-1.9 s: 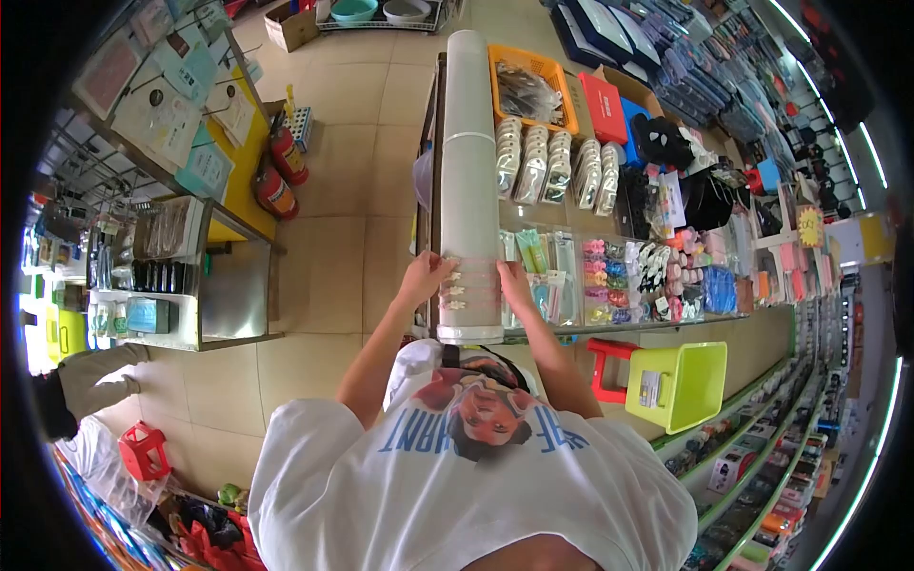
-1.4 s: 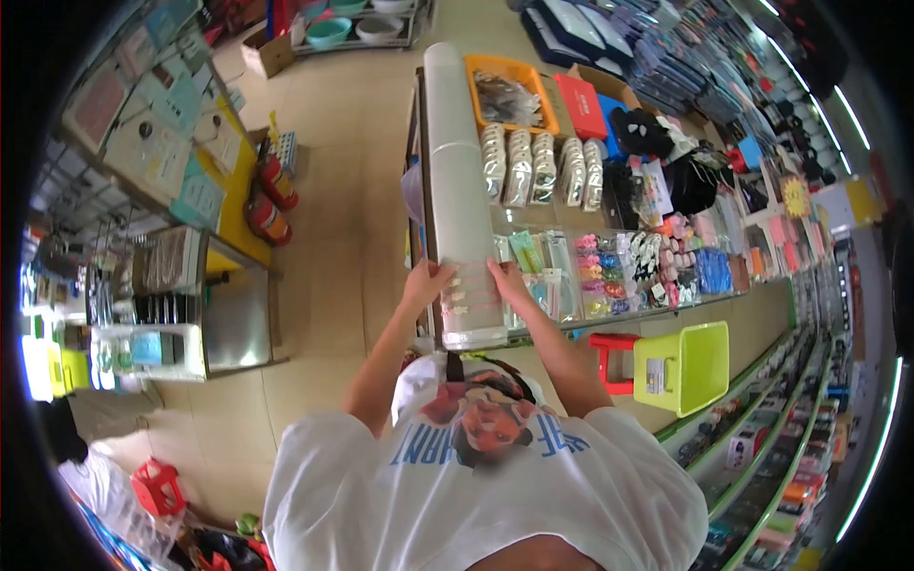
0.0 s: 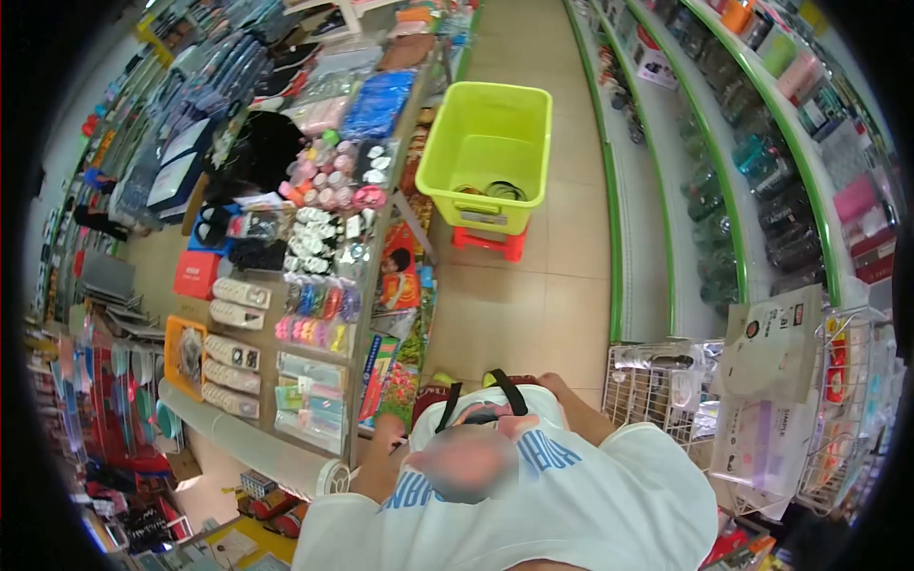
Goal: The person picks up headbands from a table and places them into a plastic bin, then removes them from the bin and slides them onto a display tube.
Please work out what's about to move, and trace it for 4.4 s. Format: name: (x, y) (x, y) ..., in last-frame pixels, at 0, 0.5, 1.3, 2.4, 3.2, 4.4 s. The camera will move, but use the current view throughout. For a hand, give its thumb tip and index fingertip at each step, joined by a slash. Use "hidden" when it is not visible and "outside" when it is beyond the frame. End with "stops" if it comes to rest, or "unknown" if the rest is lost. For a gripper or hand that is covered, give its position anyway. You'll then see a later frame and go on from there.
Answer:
pink headband with bow: hidden hidden hidden (473, 184) (464, 153) (432, 466)
cream white headband: hidden hidden (498, 172) (523, 122) (500, 120) (365, 397)
left hand: (394, 413)/(398, 417) (469, 270)/(468, 275) (440, 243)/(444, 247) (481, 192)/(476, 196) (457, 150)/(455, 156) (465, 452)/(465, 451)
right hand: (530, 378)/(538, 384) (568, 352)/(568, 361) (510, 168)/(512, 170) (530, 132)/(529, 132) (524, 131)/(523, 131) (427, 428)/(425, 422)

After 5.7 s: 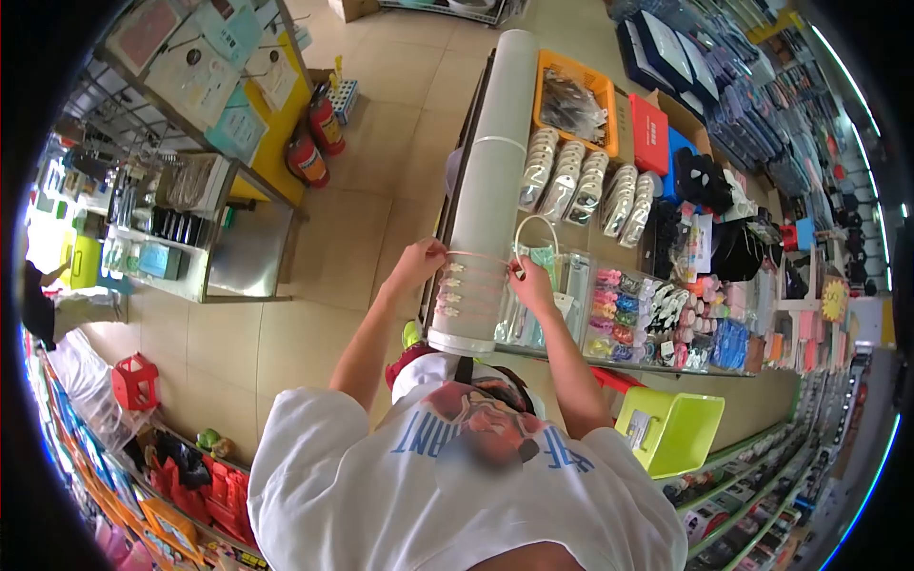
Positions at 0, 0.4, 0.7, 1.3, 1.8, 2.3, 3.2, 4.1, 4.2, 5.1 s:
cream white headband: (536, 223) (518, 246) (518, 248) (502, 235) (468, 209) (480, 240) (477, 249) (507, 267) (507, 267) hidden
left hand: (447, 255)/(443, 254) (459, 251)/(442, 256) (458, 251)/(443, 254) (467, 252)/(475, 248) (435, 215)/(437, 207) (447, 245)/(447, 240) (458, 245)/(447, 244) (485, 322)/(480, 321) (531, 377)/(527, 374) (673, 455)/(673, 452)
right hand: (509, 271)/(513, 267) (498, 267)/(510, 272) (502, 263)/(515, 269) (538, 258)/(530, 248) (505, 235)/(506, 226) (509, 257)/(511, 251) (501, 248)/(508, 256) (549, 421)/(545, 423) (524, 463)/(525, 466) (604, 494)/(599, 493)

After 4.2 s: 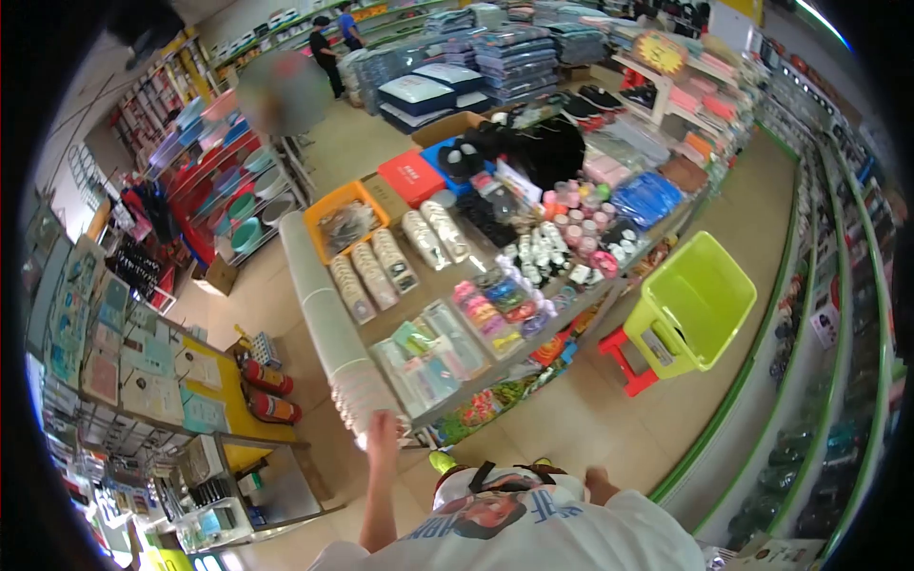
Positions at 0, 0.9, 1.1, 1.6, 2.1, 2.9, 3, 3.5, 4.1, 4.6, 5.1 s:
black headband: hidden hidden hidden (675, 326) (685, 300) (678, 292) (677, 287) (694, 275) (702, 310) (644, 413) (552, 483)
black headband: hidden hidden hidden hidden hidden (677, 331) (681, 322) (701, 314) (705, 314) (721, 327) (579, 426)
left hand: (393, 416)/(396, 416) (684, 329)/(683, 327) (693, 303)/(691, 302) (689, 300)/(687, 300) (692, 292)/(687, 296) (683, 294)/(677, 299) (681, 294)/(678, 299) (700, 282)/(696, 287) (713, 326)/(709, 329) (655, 427)/(651, 425) (561, 509)/(559, 500)
right hand: (579, 475)/(583, 476) (685, 423)/(680, 428) (728, 343)/(724, 346) (670, 322)/(670, 328) (690, 308)/(691, 303) (685, 328)/(685, 325) (688, 323)/(690, 321) (702, 302)/(707, 303) (708, 309)/(712, 312) (713, 309)/(715, 318) (571, 467)/(566, 464)

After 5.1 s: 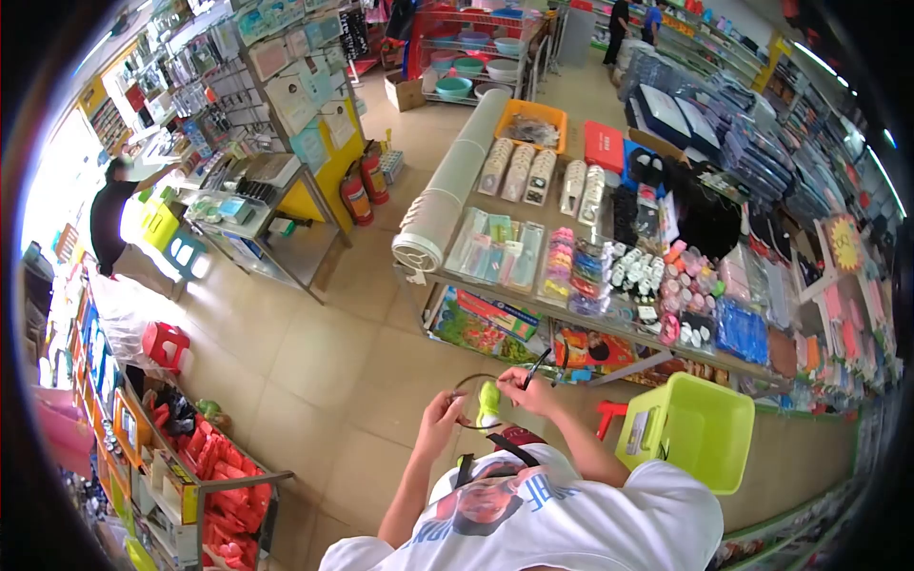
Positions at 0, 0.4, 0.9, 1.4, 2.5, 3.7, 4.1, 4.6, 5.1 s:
black headband: (476, 378) (441, 252) (443, 160) (446, 185) (447, 195) stops
black headband: (538, 365) (506, 245) (502, 177) (498, 189) (485, 188) (449, 135) (439, 129) (446, 146) (450, 188)
left hand: (458, 400)/(464, 395) (429, 270)/(426, 259) (412, 148)/(414, 144) (419, 170)/(420, 168) (431, 175)/(426, 178) (415, 123)/(417, 121) (413, 127)/(416, 126) (412, 143)/(416, 142) (424, 171)/(425, 172)
right hand: (500, 386)/(500, 382) (468, 250)/(468, 253) (463, 170)/(466, 170) (457, 182)/(463, 181) (446, 173)/(464, 185) (447, 130)/(449, 134) (436, 123)/(437, 126) (455, 143)/(460, 142) (457, 180)/(466, 183)

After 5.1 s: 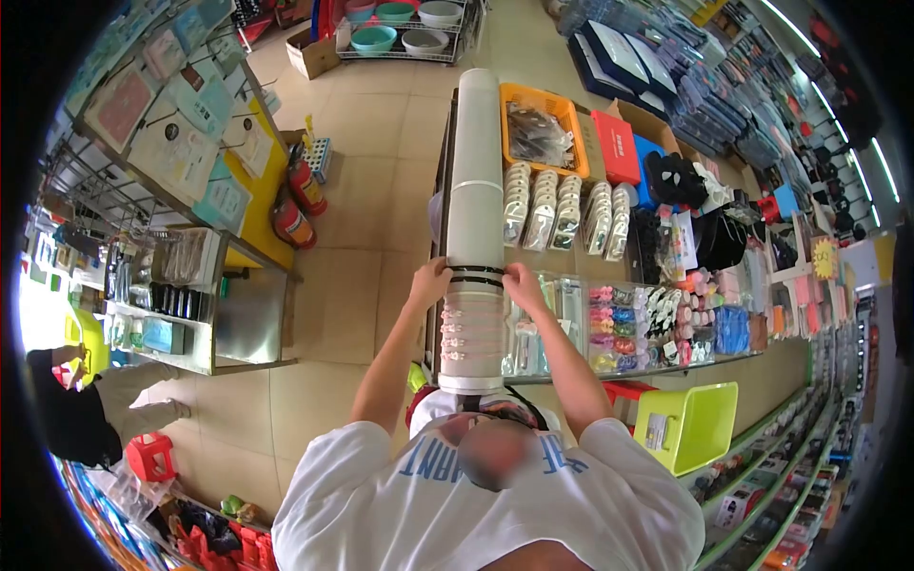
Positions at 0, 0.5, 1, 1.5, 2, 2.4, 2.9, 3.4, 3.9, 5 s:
black headband: hidden hidden hidden hidden hidden hidden hidden hidden (675, 430) (683, 449)
left hand: (452, 268)/(447, 261) (465, 271)/(445, 264) (464, 272)/(443, 265) (462, 270)/(446, 263) (510, 382)/(508, 379) (626, 477)/(622, 466) (660, 465)/(656, 458) (706, 428)/(703, 423) (687, 438)/(683, 437) (676, 442)/(676, 438)
right hand: (500, 274)/(508, 270) (489, 266)/(505, 272) (489, 264)/(507, 270) (496, 265)/(510, 272) (565, 434)/(557, 439) (589, 511)/(585, 509) (596, 505)/(591, 504) (714, 457)/(711, 456) (679, 433)/(679, 431) (686, 442)/(685, 448)

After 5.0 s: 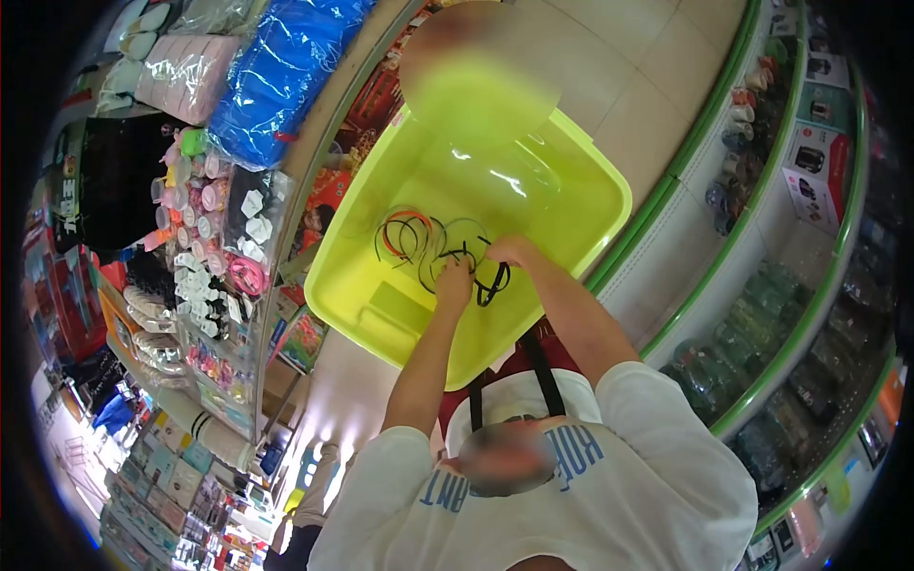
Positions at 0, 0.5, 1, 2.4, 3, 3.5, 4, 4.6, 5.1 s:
thin black headband: (451, 258) (453, 275) (443, 255) (362, 456) (331, 533) (274, 517) (205, 505) (173, 483) (163, 467)
black headband: (493, 278) (483, 279) (481, 275) (440, 479) (366, 522) (294, 504) (233, 477) (166, 464) (160, 454)
left hand: (472, 275)/(465, 267) (449, 265)/(441, 263) (430, 246)/(424, 246) (398, 485)/(389, 471) (366, 544)/(361, 539) (298, 527)/(298, 524) (226, 519)/(227, 517) (187, 493)/(190, 495) (175, 477)/(178, 477)
right hand: (495, 255)/(505, 264) (488, 260)/(493, 257) (495, 261)/(496, 258) (404, 463)/(425, 469) (346, 519)/(356, 520) (278, 493)/(299, 507) (230, 476)/(231, 472) (185, 473)/(181, 467) (175, 461)/(172, 456)

